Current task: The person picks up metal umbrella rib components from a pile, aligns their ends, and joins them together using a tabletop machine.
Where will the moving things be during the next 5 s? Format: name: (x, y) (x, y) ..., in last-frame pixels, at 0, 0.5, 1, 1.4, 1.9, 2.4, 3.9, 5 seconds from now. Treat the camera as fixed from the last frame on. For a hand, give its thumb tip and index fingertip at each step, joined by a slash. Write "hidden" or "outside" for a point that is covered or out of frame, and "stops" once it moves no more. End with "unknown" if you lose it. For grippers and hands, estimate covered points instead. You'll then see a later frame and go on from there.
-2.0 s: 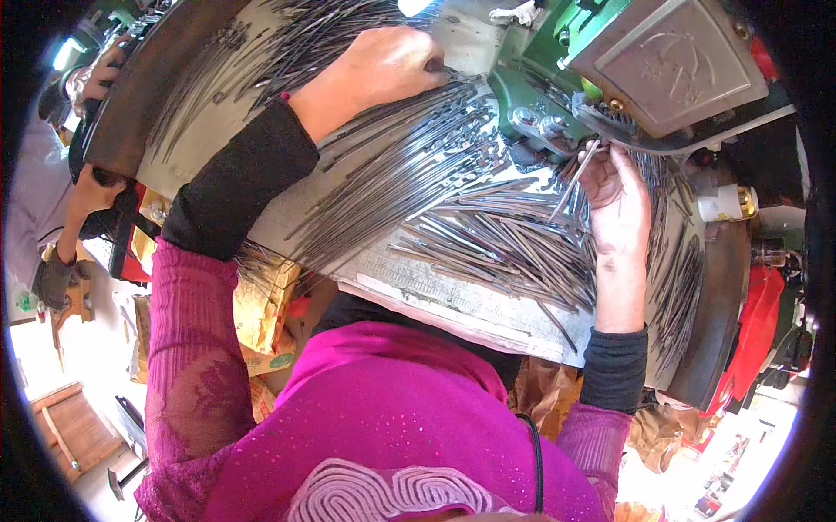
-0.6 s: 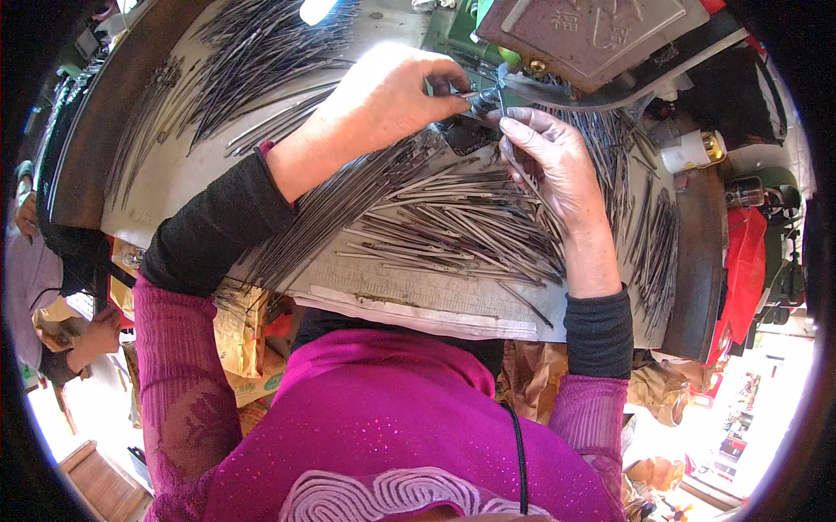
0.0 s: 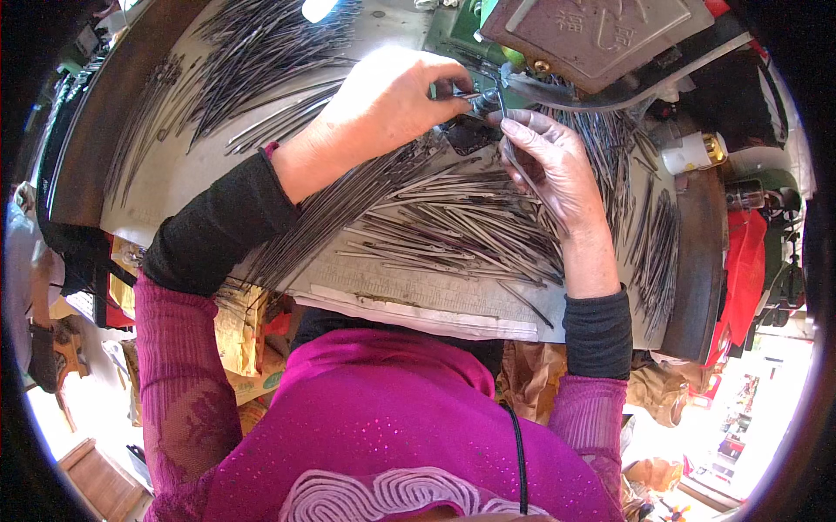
hinged metal rib assembly: (512, 154) (510, 152) (512, 160) (514, 162) (514, 164) (511, 168) (520, 155) (517, 105)
thin metal rib with hinged strut: (462, 97) (464, 98) (473, 173) (480, 178) (481, 179) (488, 186) (502, 154) (479, 91)
left hand: (464, 107)/(460, 84) (461, 105)/(463, 79) (478, 89)/(480, 87) (487, 95)/(489, 90) (488, 94)/(489, 89) (487, 98)/(471, 123) (491, 157)/(480, 164) (471, 90)/(456, 105)
right hand: (510, 125)/(495, 123) (509, 126)/(495, 124) (512, 136)/(494, 127) (516, 140)/(500, 133) (510, 142)/(500, 132) (508, 145)/(501, 138) (527, 158)/(519, 147) (558, 121)/(544, 110)

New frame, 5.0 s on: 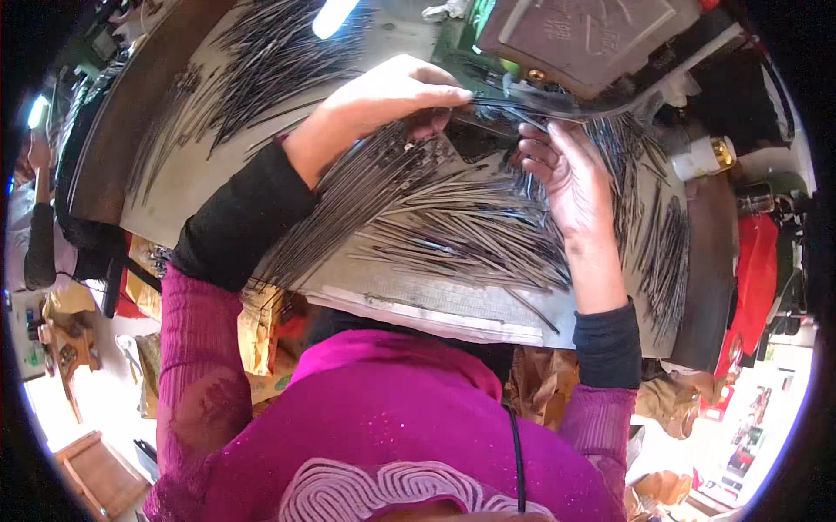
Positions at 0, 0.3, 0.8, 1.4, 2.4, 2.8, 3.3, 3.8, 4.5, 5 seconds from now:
hinged metal rib assembly: (522, 115) (529, 114) (529, 113) (528, 116) (513, 203) (514, 204) (513, 206) (509, 200) stops
thin metal rib with hinged strut: (486, 102) (492, 99) (491, 97) (493, 100) (516, 212) (517, 213) (516, 214) (513, 210) stops
left hand: (477, 101)/(464, 116) (479, 96)/(463, 115) (476, 96)/(464, 109) (475, 99)/(467, 114) (450, 152)/(438, 141) (449, 155)/(437, 140) (452, 149)/(443, 139) (464, 139)/(454, 141) (476, 115)/(473, 116) (488, 110)/(492, 109)
right hand: (563, 130)/(549, 120) (563, 127)/(548, 115) (561, 124)/(543, 112) (563, 124)/(546, 114) (503, 189)/(494, 178) (503, 185)/(494, 175) (504, 185)/(490, 173) (500, 186)/(491, 170) (500, 188)/(492, 168) (502, 178)/(496, 159)

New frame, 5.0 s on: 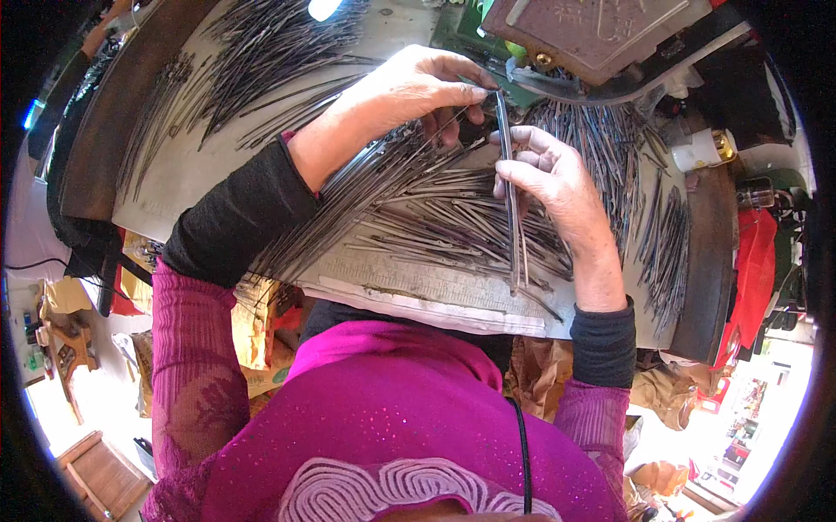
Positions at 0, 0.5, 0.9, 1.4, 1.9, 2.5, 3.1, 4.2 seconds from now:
long thin metal rib: (425, 146) (438, 141) (437, 141) (428, 132) (439, 158) (452, 187) hidden (426, 181)
left hand: (488, 94)/(492, 94) (496, 91)/(498, 86) (495, 89)/(498, 84) (493, 91)/(476, 102) (497, 90)/(478, 107) (500, 96)/(497, 115) (492, 101)/(492, 114) (494, 96)/(485, 115)
right hand: (503, 164)/(497, 145) (515, 143)/(502, 136) (515, 142)/(504, 135) (515, 143)/(507, 139) (513, 143)/(501, 137) (513, 135)/(508, 125) (506, 126)/(493, 120) (504, 125)/(495, 128)

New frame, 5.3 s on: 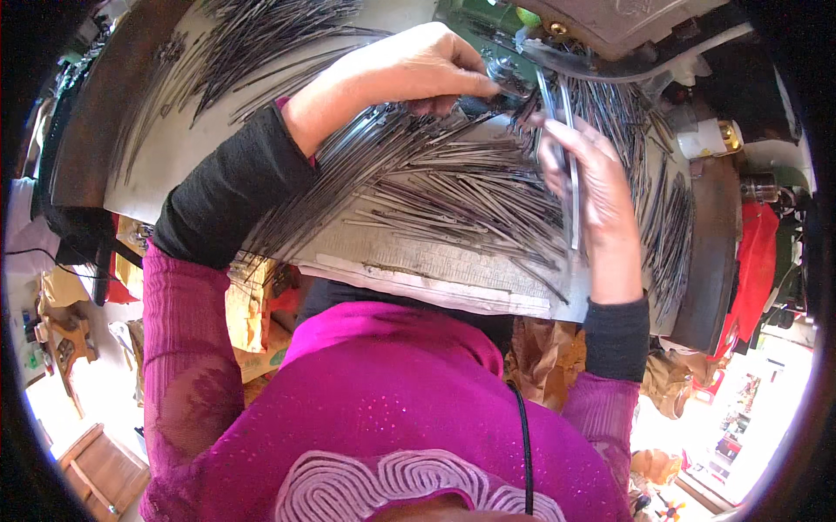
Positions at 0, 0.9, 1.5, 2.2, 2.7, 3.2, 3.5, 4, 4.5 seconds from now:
grooved metal rib: hidden hidden (439, 135) (441, 130) (446, 120) (441, 114) (445, 113) (444, 93) (457, 79)
short flat metal strut: hidden hidden hidden hidden (536, 125) (517, 119) (520, 119) (526, 103) (525, 88)
left hand: (498, 91)/(478, 98) (463, 134)/(457, 116) (479, 119)/(477, 114) (476, 111)/(471, 113) (481, 97)/(492, 92) (488, 86)/(489, 85) (496, 82)/(497, 81) (501, 67)/(490, 78) (499, 65)/(474, 88)
right hand: (557, 122)/(538, 122) (558, 142)/(572, 144) (563, 151)/(571, 151) (565, 148)/(570, 144) (541, 139)/(532, 132) (524, 131)/(511, 127) (526, 127)/(510, 124) (531, 108)/(515, 104) (551, 97)/(539, 91)

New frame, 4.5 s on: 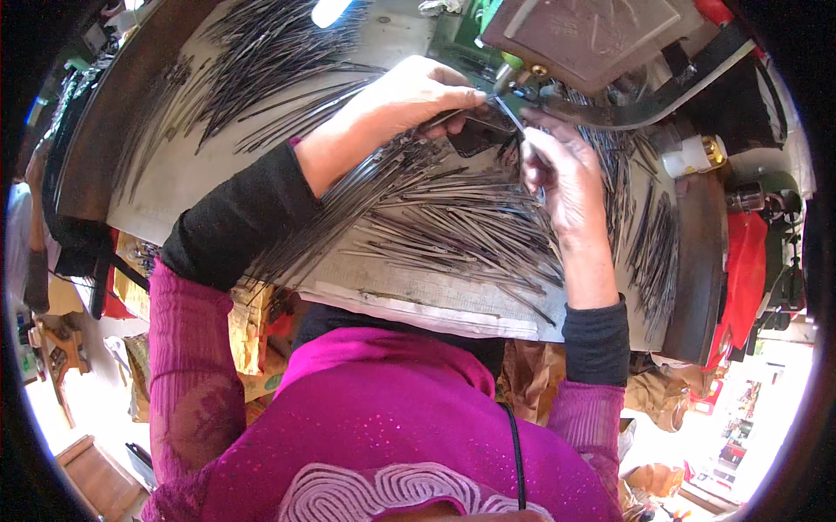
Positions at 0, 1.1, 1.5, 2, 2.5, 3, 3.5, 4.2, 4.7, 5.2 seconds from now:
grooved metal rib: (451, 115) (532, 189) (526, 176) (527, 172) (523, 172) (528, 169) (527, 180) (526, 184) (526, 186) (487, 146)
short flat metal strut: (515, 121) (540, 138) (513, 122) (511, 113) (507, 113) (512, 112) (512, 124) (510, 124) (509, 126) hidden
thin metal rib with hinged strut: hidden (416, 75) (449, 114) (451, 111) (446, 114) (431, 140) (484, 187) (473, 189) (458, 185) (438, 182)
left hand: (490, 102)/(467, 123) (404, 83)/(397, 72) (469, 107)/(478, 103) (476, 105)/(484, 100) (475, 107)/(482, 102) (478, 104)/(485, 99) (490, 102)/(498, 95) (494, 100)/(498, 93) (491, 99)/(487, 100) (498, 108)/(476, 127)
right hand: (539, 130)/(528, 123) (556, 123)/(537, 120) (511, 131)/(503, 129) (515, 123)/(504, 122) (513, 125)/(503, 124) (518, 123)/(503, 121) (515, 140)/(507, 137) (509, 140)/(505, 138) (510, 141)/(504, 140) (474, 180)/(467, 188)

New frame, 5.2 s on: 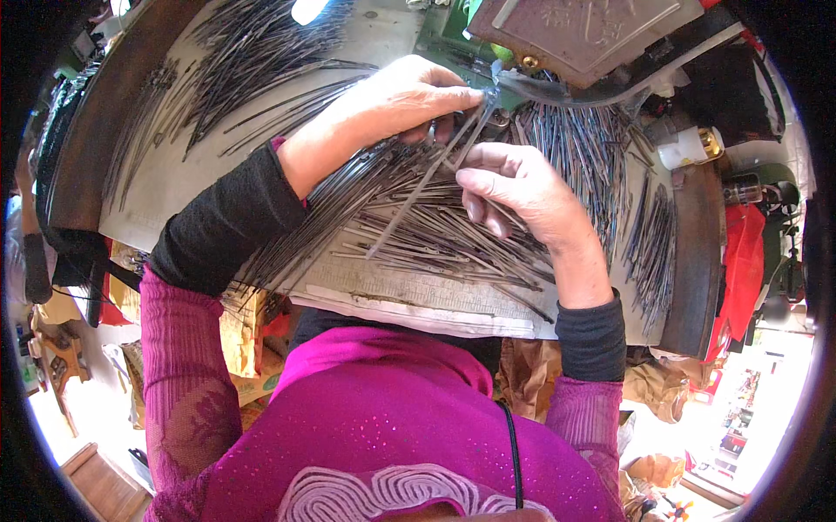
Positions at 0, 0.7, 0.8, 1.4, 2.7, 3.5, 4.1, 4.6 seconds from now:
grooved metal rib: (473, 141) (490, 136) (490, 136) (519, 101) (489, 139) (499, 188) stops
thin metal rib with hinged strut: (425, 180) (447, 159) (447, 159) (480, 86) (475, 128) (502, 200) stops
long thin metal rib: hidden hidden hidden hidden hidden (415, 127) (422, 127) (434, 126)
left hand: (483, 102)/(462, 122) (476, 141)/(466, 144) (474, 145)/(465, 147) (464, 88)/(451, 104) (465, 145)/(451, 146) (471, 96)/(463, 90) (475, 98)/(473, 91) (488, 95)/(484, 88)
right hand: (460, 176)/(454, 185) (491, 160)/(486, 165) (492, 158)/(486, 161) (550, 109)/(536, 103) (511, 161)/(510, 147) (486, 176)/(480, 158) (484, 172)/(479, 159) (490, 165)/(479, 153)

